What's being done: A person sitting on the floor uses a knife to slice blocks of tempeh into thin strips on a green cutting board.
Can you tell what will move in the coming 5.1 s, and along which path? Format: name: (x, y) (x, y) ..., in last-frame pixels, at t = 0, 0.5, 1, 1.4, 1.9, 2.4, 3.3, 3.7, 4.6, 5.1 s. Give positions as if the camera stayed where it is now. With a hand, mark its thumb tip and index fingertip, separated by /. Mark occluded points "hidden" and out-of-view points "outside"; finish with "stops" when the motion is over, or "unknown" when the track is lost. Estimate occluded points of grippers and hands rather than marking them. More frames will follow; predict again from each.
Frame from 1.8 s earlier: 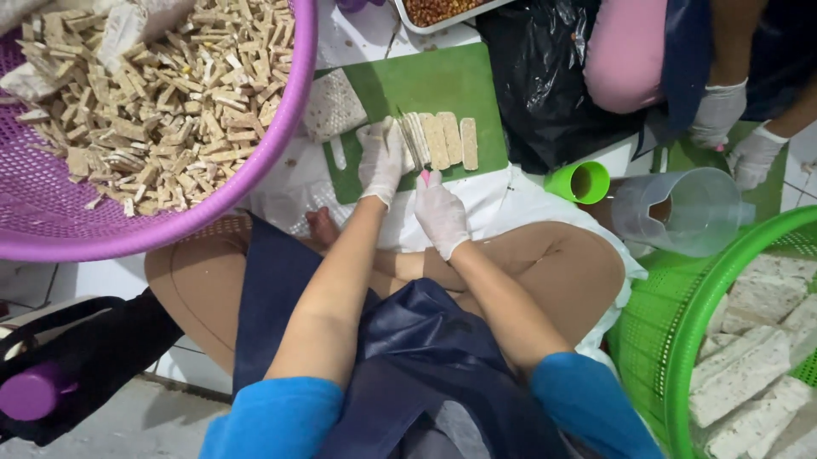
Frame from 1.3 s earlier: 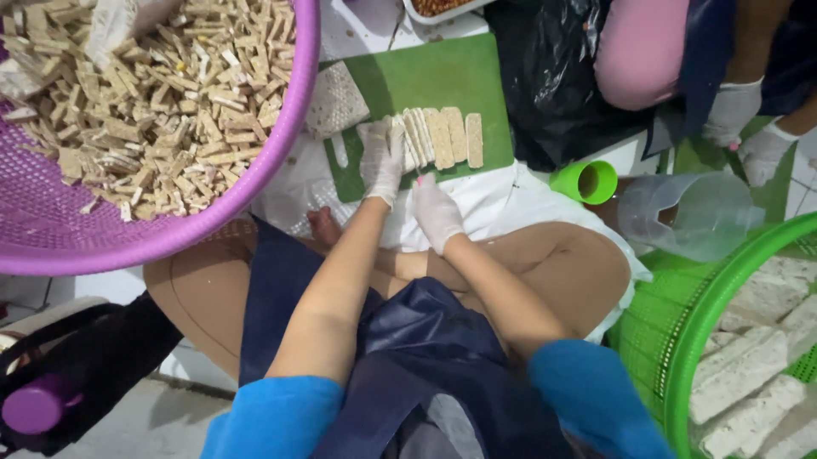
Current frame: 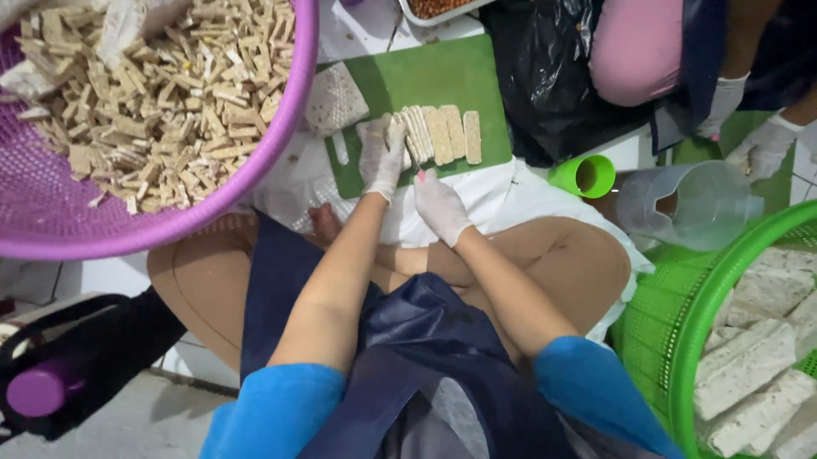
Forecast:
knife with pink handle: (414, 153) (410, 153) (407, 150) (408, 155) (407, 148) (410, 146) (408, 150) (403, 149) (407, 140) (449, 127)
left hand: (399, 125)/(388, 119) (392, 125)/(385, 120) (392, 126)/(384, 125) (389, 128)/(382, 123) (389, 126)/(384, 122) (391, 132)/(385, 139) (386, 126)/(382, 136) (387, 126)/(381, 125) (392, 124)/(385, 136) (433, 139)/(385, 125)
right hand: (416, 184)/(426, 185) (415, 188)/(428, 188) (410, 180)/(422, 182) (415, 188)/(426, 192) (415, 186)/(419, 180) (413, 182)/(426, 183) (410, 184)/(422, 187) (408, 190)/(419, 184) (415, 178)/(418, 175) (450, 156)/(458, 162)

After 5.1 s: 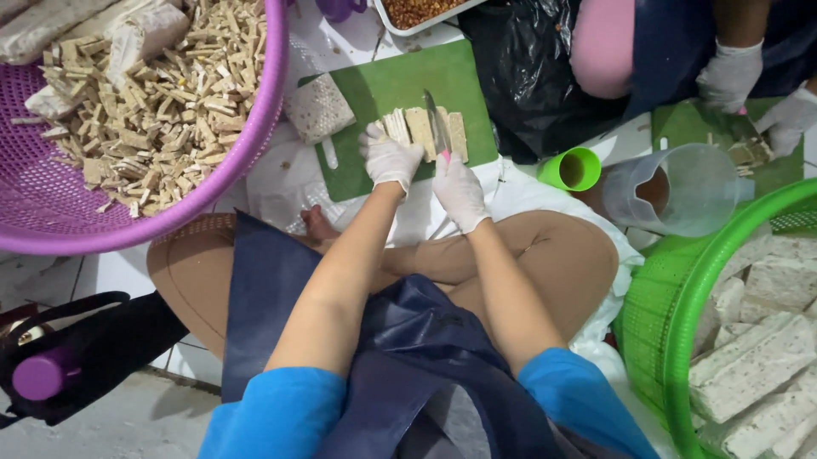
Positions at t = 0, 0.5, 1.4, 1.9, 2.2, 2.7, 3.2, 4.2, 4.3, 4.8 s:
knife with pink handle: (437, 128) (484, 103) (465, 92) (464, 103) (459, 102) (471, 111) (469, 117) (453, 124) stops
bunch of flat beige tempeh slices: (437, 133) (437, 133) (431, 125) (431, 125) (435, 118) (440, 119) (435, 118) (428, 115) stops
thinly sliced white tempeh block: (392, 130) (372, 136) stops
left hand: (421, 141)/(375, 130) (387, 157)/(368, 155) (433, 129)/(405, 126) (441, 131)/(412, 134) (445, 114)/(422, 119) (466, 126)/(419, 120) (418, 135)/(431, 102) (424, 143)/(418, 109) (412, 137)/(415, 109) (416, 139)/(415, 116)
right hand: (438, 155)/(448, 162) (481, 131)/(485, 140) (459, 138)/(470, 128) (445, 147)/(464, 136) (447, 152)/(463, 135) (467, 155)/(474, 140) (453, 153)/(469, 152) (446, 155)/(456, 158) (443, 156)/(454, 158) (444, 155)/(459, 150)

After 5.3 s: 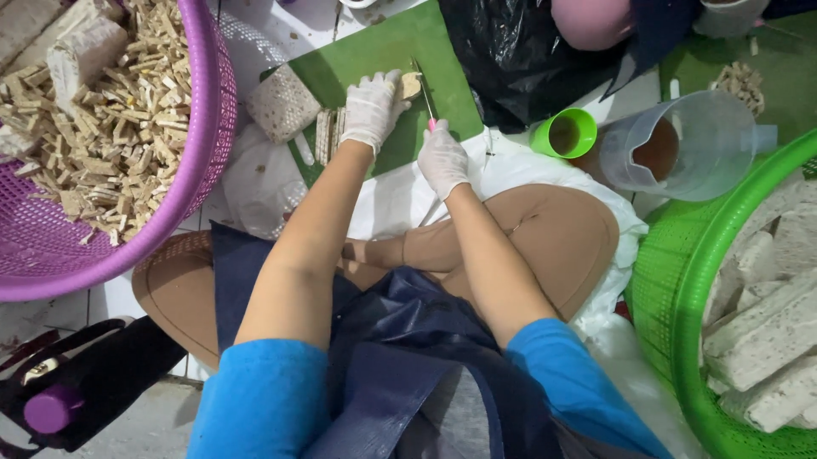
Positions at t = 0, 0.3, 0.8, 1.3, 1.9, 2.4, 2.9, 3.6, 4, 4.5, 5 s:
knife with pink handle: (425, 97) (427, 96) (423, 102) (422, 110) (418, 114) (431, 105) (412, 119) (412, 117) (409, 130) (409, 117) (403, 127)
left hand: (408, 104)/(397, 77) (408, 76)/(395, 78) (407, 75)/(397, 81) (401, 74)/(386, 77) (398, 79)/(381, 84) (408, 86)/(398, 81) (388, 93)/(374, 93) (382, 87)/(367, 93) (385, 96)/(376, 96) (377, 82)/(363, 80) (384, 90)/(372, 88)
right hand: (429, 132)/(434, 133) (431, 131)/(439, 134) (426, 140)/(438, 131) (425, 139)/(438, 138) (420, 140)/(431, 139) (435, 136)/(452, 133) (417, 156)/(432, 156) (415, 154)/(431, 157) (413, 160)/(425, 158) (415, 155)/(431, 156) (407, 162)/(421, 156)

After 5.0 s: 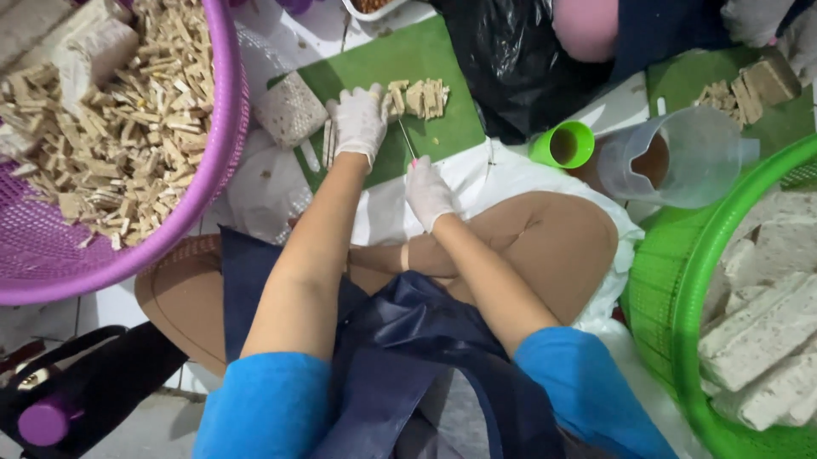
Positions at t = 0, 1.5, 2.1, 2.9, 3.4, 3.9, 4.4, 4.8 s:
knife with pink handle: (406, 135) (400, 137) (397, 138) (394, 147) (418, 122) (408, 123) (397, 145) (390, 151)
thinly sliced white tempeh block: (331, 143) (331, 143) (331, 143) (331, 143) (331, 143) (331, 143) (351, 142) (350, 148)
left hand: (389, 99)/(378, 96) (384, 103)/(374, 105) (381, 102)/(372, 102) (379, 106)/(370, 111) (328, 44)/(324, 42) (382, 53)/(363, 57) (375, 160)/(328, 149) (344, 176)/(322, 135)
right hand: (409, 169)/(422, 164) (406, 173)/(418, 168) (404, 172)/(413, 173) (398, 172)/(411, 172) (429, 151)/(437, 166) (421, 152)/(431, 164) (409, 170)/(420, 175) (400, 177)/(414, 179)

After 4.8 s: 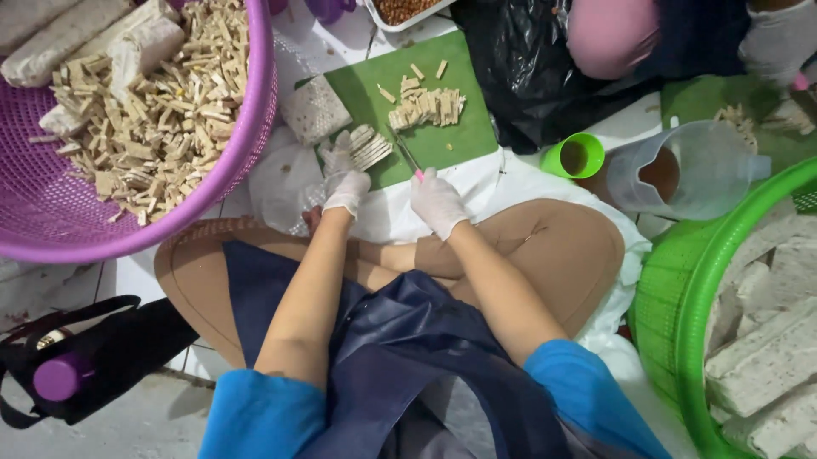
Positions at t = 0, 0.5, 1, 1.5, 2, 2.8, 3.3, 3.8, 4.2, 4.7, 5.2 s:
left hand: (360, 172)/(343, 133) (367, 181)/(347, 144) (342, 168)/(335, 167) (340, 172)/(338, 166) (353, 160)/(348, 152) (355, 159)/(349, 159) (343, 154)/(341, 159) (351, 152)/(348, 151) (345, 148)/(335, 148) (342, 150)/(336, 149) (351, 148)/(346, 149)

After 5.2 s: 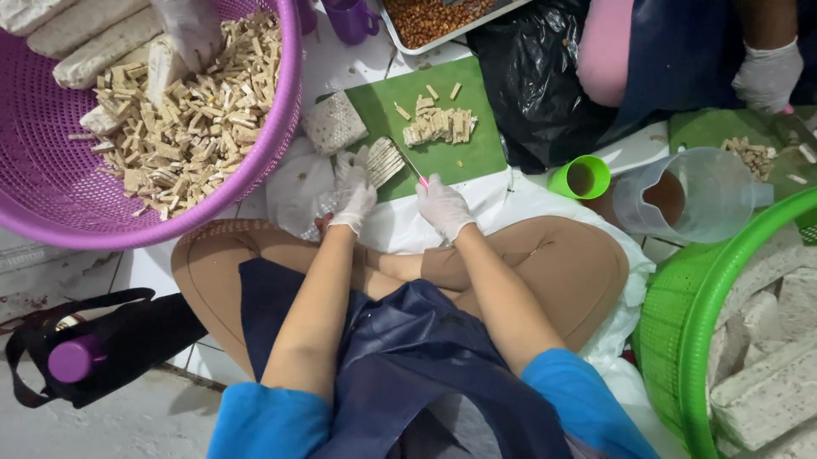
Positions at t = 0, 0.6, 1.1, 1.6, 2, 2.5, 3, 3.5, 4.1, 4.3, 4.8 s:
thinly sliced white tempeh block: (379, 162) (389, 157) (392, 164) (396, 166) (394, 146) (393, 150) (395, 151) (396, 149) (399, 150) (400, 147) (395, 144)
left hand: (367, 159)/(362, 160) (402, 189)/(377, 149) (398, 171)/(386, 154) (392, 193)/(387, 164) (399, 141)/(388, 143) (380, 166)/(385, 138) (398, 168)/(393, 139) (408, 145)/(399, 143) (408, 144)/(399, 150) (406, 139)/(396, 143) (399, 140)/(385, 150)

